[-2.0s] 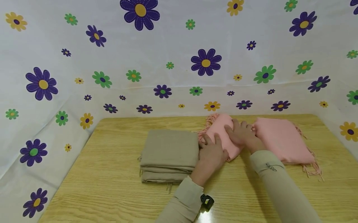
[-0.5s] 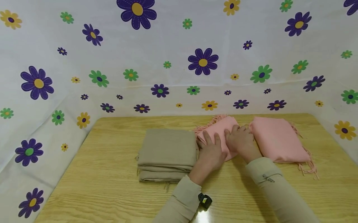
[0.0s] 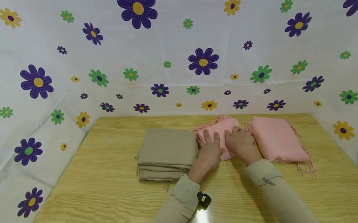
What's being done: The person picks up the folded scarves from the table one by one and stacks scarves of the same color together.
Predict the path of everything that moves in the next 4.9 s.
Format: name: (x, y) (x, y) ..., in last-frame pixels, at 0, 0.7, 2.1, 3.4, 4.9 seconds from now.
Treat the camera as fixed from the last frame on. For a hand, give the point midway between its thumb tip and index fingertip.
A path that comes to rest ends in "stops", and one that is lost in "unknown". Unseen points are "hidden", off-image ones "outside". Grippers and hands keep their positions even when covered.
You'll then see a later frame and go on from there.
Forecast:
folded pink fringed scarf: (220, 138) (220, 139) (221, 140) (223, 146) (226, 153)
left hand: (212, 139) (211, 140) (211, 142) (211, 148) (212, 153)
right hand: (224, 130) (224, 131) (223, 129) (225, 138) (227, 148)

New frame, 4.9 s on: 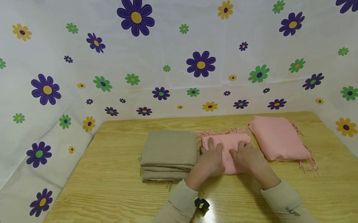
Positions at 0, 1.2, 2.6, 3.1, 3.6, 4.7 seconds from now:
folded pink fringed scarf: (227, 152) (229, 154) (234, 155) (234, 157) (235, 164) (234, 166)
right hand: (228, 148) (229, 145) (231, 147) (231, 149) (232, 154) (232, 160)

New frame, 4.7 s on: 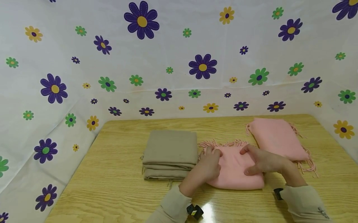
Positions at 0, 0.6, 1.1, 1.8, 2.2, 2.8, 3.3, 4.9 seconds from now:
left hand: (213, 157) (210, 158) (217, 152) (250, 137) (259, 139) (260, 144) (263, 148) (258, 135)
right hand: (232, 160) (238, 158) (251, 150) (268, 140) (269, 137) (268, 139) stops

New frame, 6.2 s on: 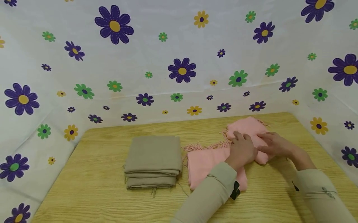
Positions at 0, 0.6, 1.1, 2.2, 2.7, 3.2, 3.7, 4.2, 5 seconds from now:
right hand: (246, 139) (242, 146) (241, 144) (241, 147) (240, 143) (242, 142) (245, 141) (244, 140) (249, 135)

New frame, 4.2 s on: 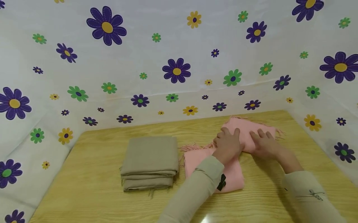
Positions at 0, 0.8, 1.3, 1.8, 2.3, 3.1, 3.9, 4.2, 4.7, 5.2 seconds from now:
folded pink fringed scarf: (248, 135) (248, 135) (248, 135) (248, 135) (251, 135) (251, 138) (251, 132) (250, 129) (245, 130) (238, 133)
left hand: (232, 134) (234, 133) (235, 134) (231, 131) (226, 126) (234, 130) (234, 126) (231, 125) (227, 124) (220, 128)
right hand: (239, 139) (244, 133) (243, 132) (247, 131) (251, 127) (246, 129) (246, 127) (245, 124) (240, 125) (233, 128)

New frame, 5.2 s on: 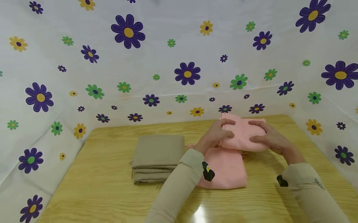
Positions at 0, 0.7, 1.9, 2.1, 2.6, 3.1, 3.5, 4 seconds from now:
folded pink fringed scarf: (243, 133) (233, 136) (222, 143) (221, 146) (219, 154) (218, 159) stops
left hand: (226, 128) (216, 132) (205, 139) (203, 141) (201, 149) (200, 155) stops
right hand: (238, 129) (228, 132) (220, 138) (218, 140) (217, 147) (215, 152) stops

